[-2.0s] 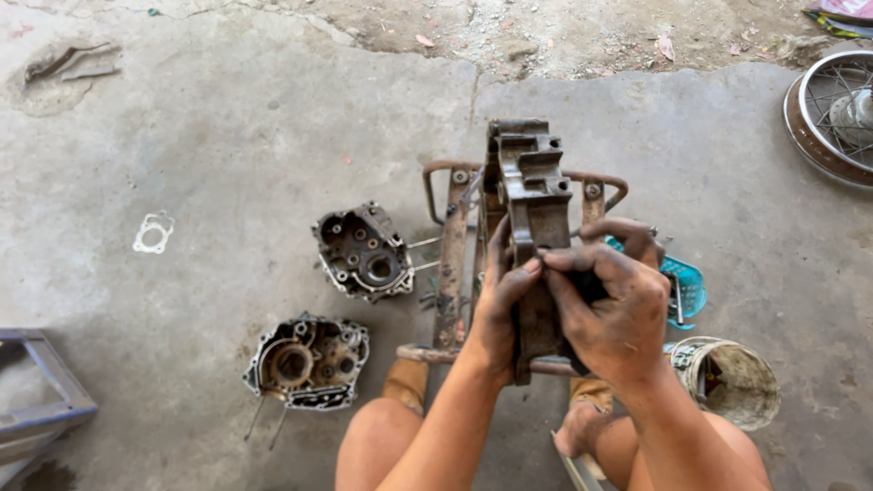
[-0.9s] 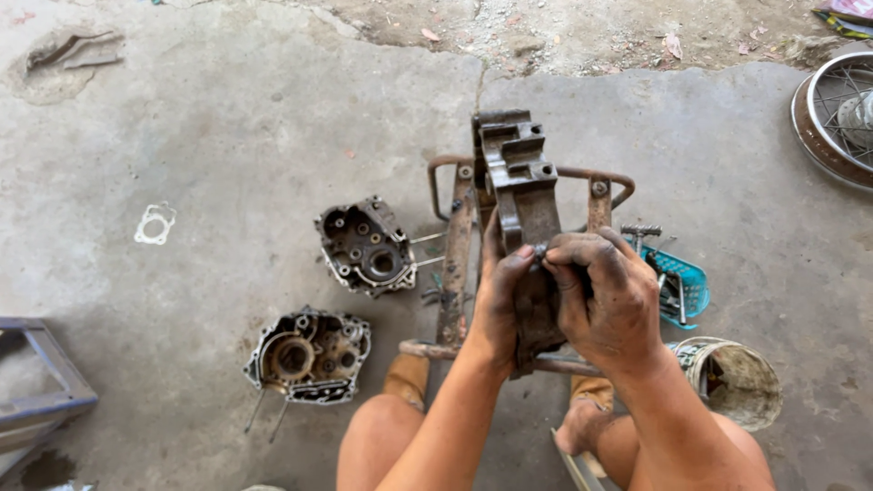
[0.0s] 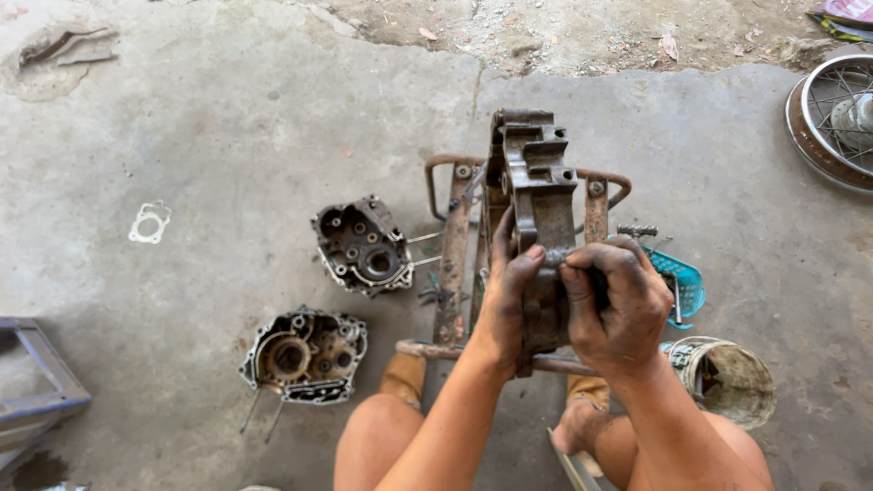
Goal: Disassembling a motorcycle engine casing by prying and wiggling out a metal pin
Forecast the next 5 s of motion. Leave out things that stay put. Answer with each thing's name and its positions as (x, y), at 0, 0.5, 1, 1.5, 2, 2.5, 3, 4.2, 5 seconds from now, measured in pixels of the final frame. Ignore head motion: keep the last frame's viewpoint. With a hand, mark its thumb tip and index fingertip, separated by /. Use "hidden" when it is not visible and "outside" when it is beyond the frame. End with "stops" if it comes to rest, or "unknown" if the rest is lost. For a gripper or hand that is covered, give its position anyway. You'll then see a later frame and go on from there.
black rag: (596, 288) (603, 274) (605, 277) (591, 284) (610, 262) (590, 289) (585, 287) (586, 292) (588, 302)
left hand: (543, 244)/(519, 194) (544, 245)/(517, 193) (555, 248)/(525, 196) (527, 244)/(506, 201) (520, 261)/(506, 208) (545, 247)/(519, 192) (547, 249)/(520, 194) (531, 258)/(512, 205) (533, 262)/(515, 209)
right hand: (568, 260)/(570, 264) (570, 247)/(582, 249) (565, 242)/(584, 250) (574, 278)/(544, 252) (630, 236)/(661, 224) (560, 272)/(557, 264) (565, 274)/(559, 272) (559, 273)/(554, 270) (564, 277)/(562, 272)

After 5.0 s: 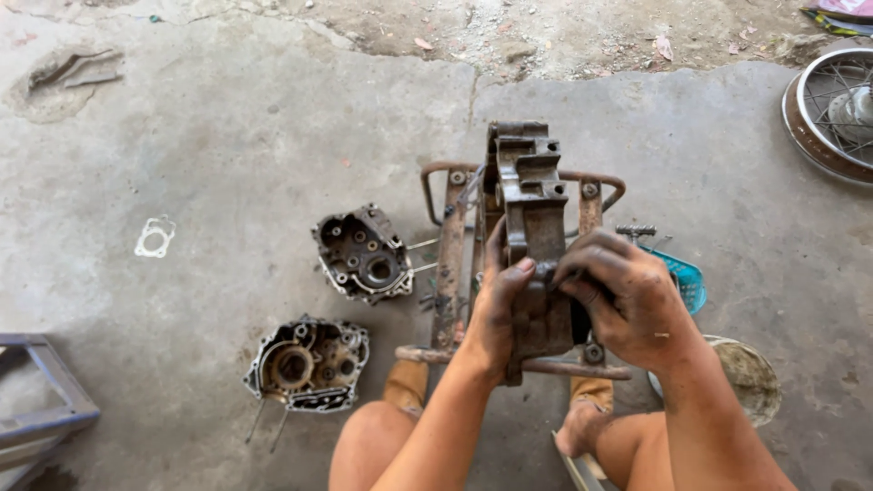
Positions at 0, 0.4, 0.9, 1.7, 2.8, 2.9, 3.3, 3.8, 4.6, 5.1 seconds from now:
metal engine crankcase half: (533, 251) (525, 247) (523, 250) (512, 244) (519, 242) (520, 243) (514, 240) (516, 240) (517, 244) (526, 247)
black rag: (582, 303) (576, 291) (572, 295) (557, 279) (588, 279) (600, 277) (611, 266) (585, 289) (589, 292) (602, 289)
left hand: (527, 264)/(509, 211) (529, 253)/(506, 200) (517, 262)/(498, 211) (515, 240)/(488, 201) (517, 247)/(497, 203) (513, 242)/(497, 202) (513, 246)/(496, 206) (519, 250)/(495, 200) (508, 262)/(495, 208) (521, 269)/(508, 207)
right hand: (558, 278)/(556, 274) (552, 279)/(551, 275) (544, 289)/(544, 282) (531, 268)/(531, 268) (587, 266)/(592, 242) (571, 279)/(574, 263) (590, 245)/(605, 251) (563, 281)/(564, 274) (572, 284)/(576, 278) (611, 252)/(636, 252)

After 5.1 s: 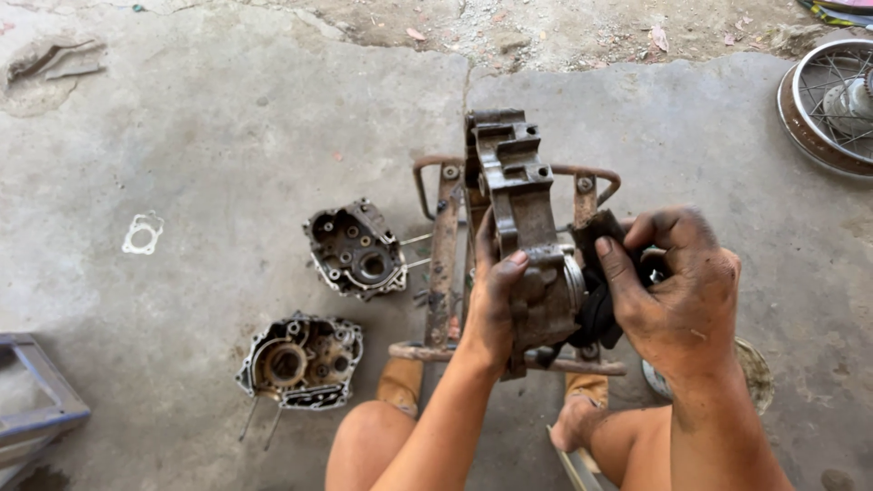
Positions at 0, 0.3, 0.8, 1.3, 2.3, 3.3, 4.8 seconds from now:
black rag: (600, 284) (595, 277) (566, 297) (563, 289) (563, 292) (586, 300) (582, 322)
left hand: (518, 264)/(506, 202) (514, 261)/(498, 203) (520, 254)/(493, 196) (513, 236)/(472, 193) (506, 259)/(494, 199) (507, 255)/(501, 196) (512, 252)/(497, 200)
right hand: (609, 246)/(634, 246) (575, 274)/(592, 242) (571, 289)/(593, 314) (548, 286)/(585, 320) (555, 284)/(599, 311) (559, 290)/(585, 277) (543, 315)/(567, 323)

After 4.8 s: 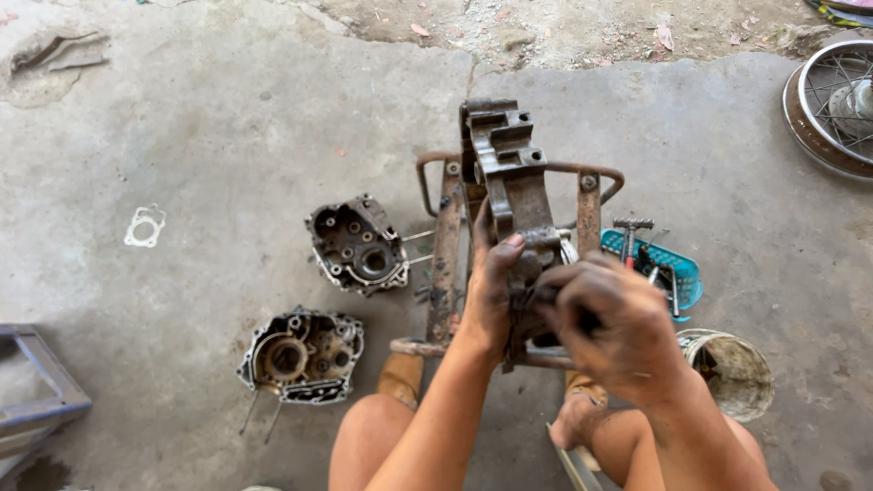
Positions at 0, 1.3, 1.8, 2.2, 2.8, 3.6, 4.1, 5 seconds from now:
metal engine crankcase half: (518, 230) (518, 238) (523, 232) (522, 223) (523, 254) (528, 286) (530, 286) (522, 271)
black rag: (581, 318) (534, 349) (537, 341) (545, 324) (570, 345) (573, 344) (579, 345) (569, 325)
left hand: (512, 247)/(497, 195) (498, 237)/(492, 201) (484, 231)/(501, 215) (497, 230)/(507, 217) (486, 262)/(527, 235) (498, 247)/(514, 274) (513, 245)/(513, 222) (542, 276)/(509, 237)
right hand: (542, 310)/(566, 318) (573, 241)/(543, 220) (563, 245)/(546, 225) (566, 237)/(547, 218) (570, 241)/(546, 230) (554, 237)/(546, 278) (559, 240)/(553, 278) (556, 221)/(544, 262)

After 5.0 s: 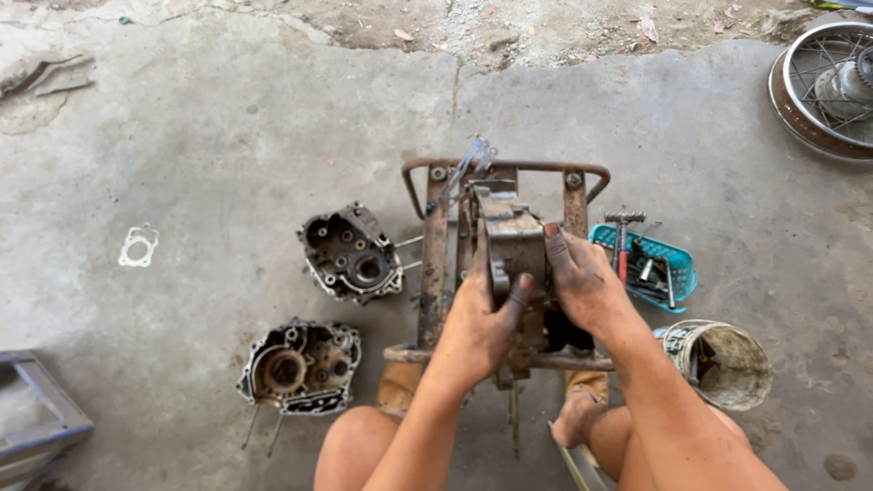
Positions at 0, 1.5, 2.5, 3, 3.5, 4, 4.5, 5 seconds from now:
black rag: (565, 327) (537, 280) (548, 295) (542, 267) (559, 280) (540, 268) (545, 256) (556, 250)
left hand: (534, 280)/(501, 241) (525, 279)/(521, 255) (503, 261)/(502, 258) (511, 263)/(503, 246) (534, 271)/(523, 259) (525, 271)/(515, 273) (552, 278)/(537, 280) (502, 263)/(516, 271)
right hand: (548, 223)/(539, 264) (547, 235)/(539, 237) (528, 282)/(535, 282) (525, 246)/(523, 235) (526, 260)/(533, 244) (506, 250)/(537, 257) (510, 253)/(537, 254) (549, 206)/(549, 212)

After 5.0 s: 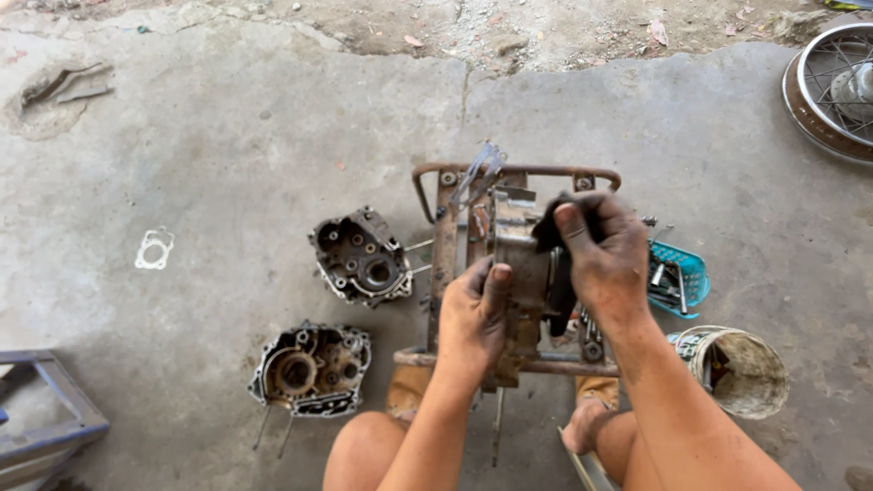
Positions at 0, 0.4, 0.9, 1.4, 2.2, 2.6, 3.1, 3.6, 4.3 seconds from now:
black rag: (558, 252) (552, 257) (549, 261) (545, 257) (544, 244) (539, 245) (543, 255) (553, 247) (539, 268)
left hand: (504, 266)/(518, 274) (503, 262)/(517, 270) (507, 262)/(520, 264) (505, 257)/(522, 273) (511, 255)/(523, 265) (489, 252)/(511, 274) stops
right hand: (551, 209)/(551, 215) (519, 249)/(522, 239) (520, 263)/(519, 268) (503, 268)/(510, 239) (508, 233)/(514, 229) (491, 252)/(501, 241) (500, 260)/(499, 248) (513, 232)/(510, 230) (505, 248)/(521, 236)

